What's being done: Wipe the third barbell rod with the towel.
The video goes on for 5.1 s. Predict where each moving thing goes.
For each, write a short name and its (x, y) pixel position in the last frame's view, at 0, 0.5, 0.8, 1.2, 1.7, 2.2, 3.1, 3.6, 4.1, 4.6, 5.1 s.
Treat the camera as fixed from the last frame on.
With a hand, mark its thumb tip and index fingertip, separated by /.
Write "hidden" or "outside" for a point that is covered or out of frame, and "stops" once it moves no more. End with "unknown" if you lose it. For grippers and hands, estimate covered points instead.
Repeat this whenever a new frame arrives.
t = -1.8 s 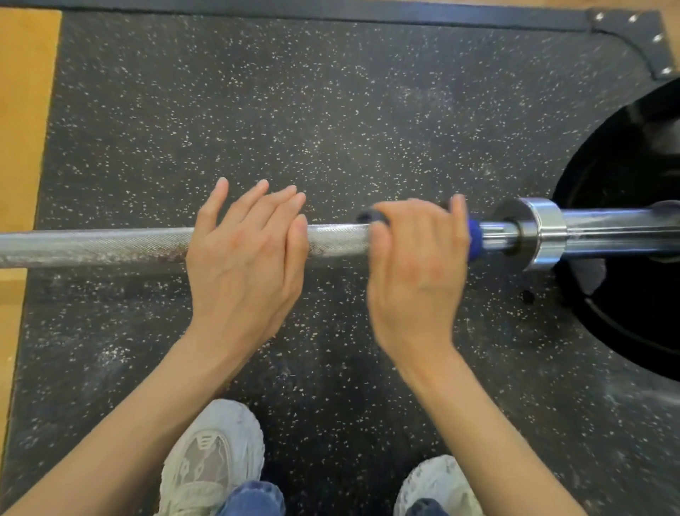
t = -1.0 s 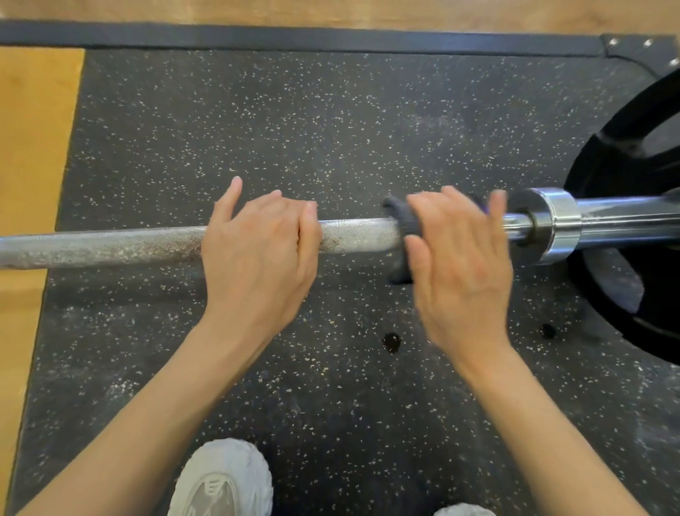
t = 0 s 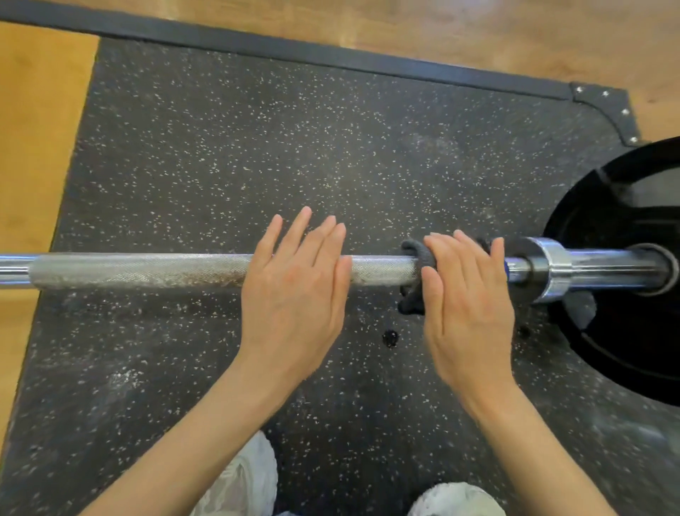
dark gray and blue towel: (452, 275) (491, 310) (488, 349) (508, 366) (469, 364) (476, 357) (497, 323) (499, 317) (487, 315) (453, 283) (414, 253)
steel barbell with black weight plate: (351, 271) (385, 311) (414, 344) (427, 366) (407, 367) (418, 352) (439, 325) (436, 319) (420, 316) (386, 287) (364, 254)
left hand: (339, 250)/(331, 226) (341, 299)/(337, 256) (348, 338)/(337, 290) (363, 328)/(344, 286) (360, 326)/(347, 288) (361, 310)/(347, 277) (357, 278)/(340, 246) (360, 275)/(341, 245) (357, 271)/(343, 250) (358, 243)/(349, 242) (342, 250)/(343, 202)
right hand: (438, 262)/(432, 242) (487, 298)/(480, 275) (480, 322)/(457, 320) (480, 326)/(471, 352) (442, 356)/(417, 349) (435, 333)/(453, 338) (472, 337)/(478, 304) (475, 327)/(477, 293) (482, 291)/(458, 301) (428, 277)/(410, 255) (408, 251)/(397, 218)

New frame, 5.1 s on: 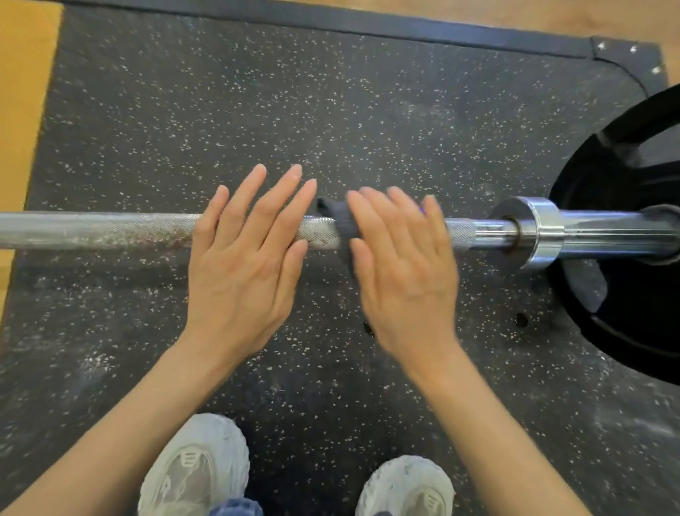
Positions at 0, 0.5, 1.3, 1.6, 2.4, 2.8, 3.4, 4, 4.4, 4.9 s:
dark gray and blue towel: (380, 232) (431, 211) (365, 218) (365, 213) (373, 211) (360, 211) (408, 218) (405, 258) (398, 270) (366, 307)
steel barbell with black weight plate: (324, 233) (326, 212) (324, 217) (320, 218) (312, 210) (306, 212) (323, 225) (307, 256) (309, 271) (300, 311)
left hand: (297, 228)/(300, 175) (295, 210)/(302, 160) (290, 223)/(298, 168) (288, 225)/(296, 170) (287, 210)/(295, 159) (284, 212)/(292, 162) (288, 231)/(298, 184) (256, 218)/(246, 147) (271, 243)/(258, 198) (273, 284)/(266, 232)
right hand: (371, 229)/(364, 193) (424, 212)/(427, 171) (345, 207)/(346, 182) (327, 212)/(332, 168) (332, 221)/(330, 181) (326, 232)/(332, 181) (368, 218)/(370, 184) (386, 232)/(375, 224) (359, 249)/(353, 240) (326, 282)/(323, 299)

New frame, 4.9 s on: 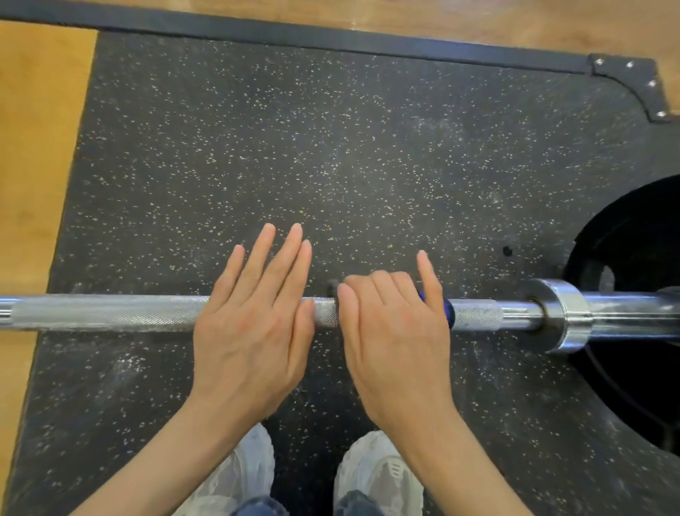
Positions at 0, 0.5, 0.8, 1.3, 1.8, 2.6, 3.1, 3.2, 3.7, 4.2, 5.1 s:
dark gray and blue towel: (391, 309) (397, 306) (382, 311) (401, 274) (409, 249) (389, 240) (358, 237) (357, 244) (359, 245) (332, 247) (318, 240)
steel barbell with black weight plate: (329, 313) (331, 307) (328, 295) (332, 276) (318, 247) (282, 242) (279, 242) (280, 245) (267, 247) (269, 245) (226, 247)
left hand: (305, 287)/(296, 239) (304, 280)/(298, 236) (304, 262)/(302, 225) (300, 242)/(301, 214) (276, 228)/(274, 184) (252, 231)/(258, 186) (247, 243)/(256, 190) (247, 245)/(257, 192) (249, 245)/(259, 191) (245, 244)/(259, 193) (187, 247)/(194, 191)
right hand: (355, 285)/(349, 301) (368, 267)/(348, 287) (353, 230)/(365, 268) (370, 257)/(362, 265) (380, 211)/(381, 239) (361, 191)/(361, 241) (322, 219)/(323, 220) (328, 225)/(333, 216) (328, 232)/(330, 207) (313, 255)/(316, 213) (279, 259)/(288, 209)

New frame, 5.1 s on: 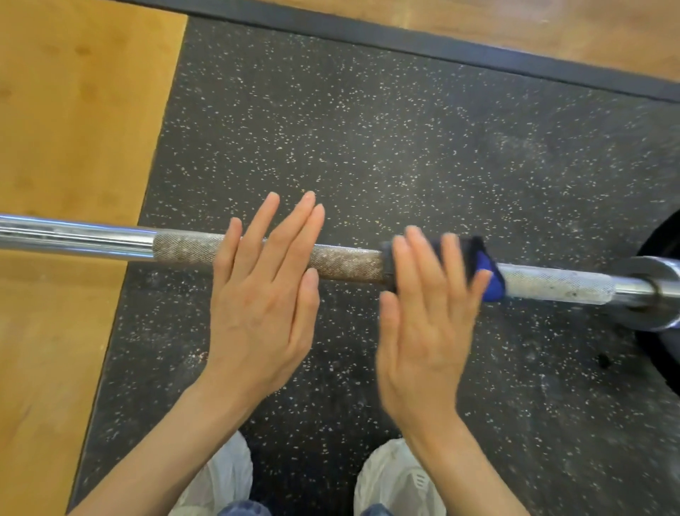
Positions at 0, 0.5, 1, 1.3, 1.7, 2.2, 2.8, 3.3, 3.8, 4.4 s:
dark gray and blue towel: (442, 268) (402, 271) (425, 278) (399, 276) (425, 304) (386, 339) (389, 374) (362, 360) (416, 323) (393, 254)
steel barbell with black weight plate: (342, 264) (329, 263) (322, 264) (331, 269) (335, 293) (321, 338) (317, 373) (311, 362) (332, 310) (335, 240)
left hand: (306, 261)/(314, 203) (303, 262)/(313, 205) (301, 258)/(307, 198) (307, 240)/(307, 203) (306, 269)/(311, 228) (294, 322)/(303, 266) (289, 361)/(300, 298) (294, 346)/(299, 284) (306, 284)/(310, 240) (315, 207)/(320, 175)
right hand: (397, 283)/(409, 232) (373, 270)/(371, 228) (411, 258)/(405, 230) (386, 283)/(388, 239) (411, 301)/(409, 262) (342, 330)/(342, 292) (344, 376)/(344, 325) (346, 368)/(344, 317) (401, 322)/(405, 273) (388, 258)/(389, 211)

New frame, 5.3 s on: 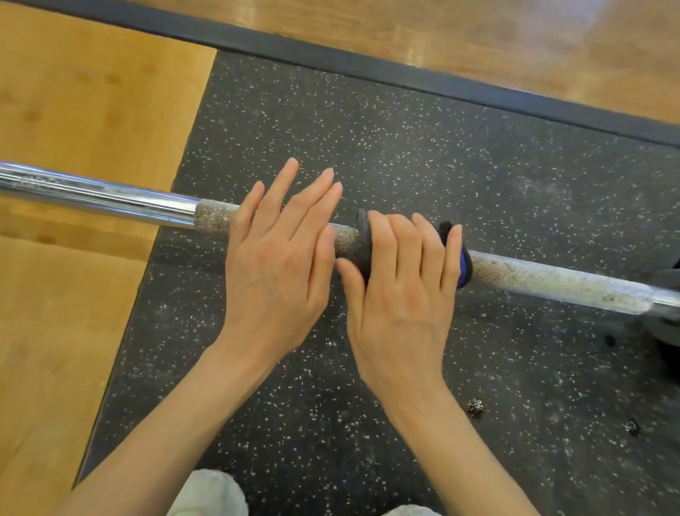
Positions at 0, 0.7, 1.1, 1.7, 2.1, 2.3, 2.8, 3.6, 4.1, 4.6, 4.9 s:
dark gray and blue towel: (412, 251) (403, 290) (396, 299) (425, 313) (335, 298) (377, 308) (312, 292) (306, 296) (329, 313) (295, 335) (285, 362)
steel barbell with black weight plate: (344, 241) (334, 277) (329, 288) (331, 298) (295, 291) (278, 286) (235, 279) (237, 285) (253, 300) (255, 335) (247, 366)
left hand: (320, 216)/(329, 179) (311, 257)/(321, 211) (309, 272)/(321, 223) (273, 285)/(281, 227) (236, 273)/(246, 219) (217, 267)/(232, 213) (197, 257)/(217, 209) (197, 269)/(223, 232) (192, 280)/(222, 246) (183, 323)/(210, 276) (178, 353)/(201, 302)
right hand: (360, 242)/(379, 229) (371, 234)/(363, 275) (353, 282)/(356, 270) (366, 321)/(385, 268) (305, 313)/(297, 259) (365, 327)/(354, 279) (279, 305)/(282, 253) (257, 299)/(274, 250) (295, 318)/(306, 268) (244, 334)/(259, 289) (232, 358)/(248, 313)

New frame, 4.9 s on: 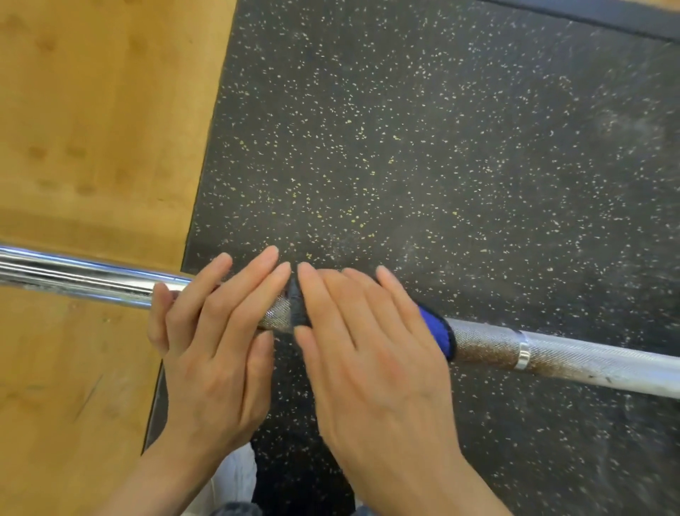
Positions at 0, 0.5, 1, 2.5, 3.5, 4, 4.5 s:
dark gray and blue towel: (372, 317) (382, 354) (407, 325) (407, 162) (384, 169) (374, 181) (380, 207)
steel barbell with black weight plate: (329, 320) (299, 342) (313, 306) (323, 147) (304, 149) (300, 168) (306, 181)
left hand: (258, 306)/(275, 252) (264, 341)/(276, 274) (270, 295)/(283, 236) (292, 111)/(307, 76) (276, 127)/(290, 82) (271, 150)/(286, 103) (270, 163)/(284, 106)
right hand: (319, 312)/(324, 265) (356, 352)/(356, 298) (359, 316)/(368, 263) (367, 169)/(376, 110) (339, 134)/(347, 143) (338, 147)/(347, 165) (365, 107)/(375, 174)

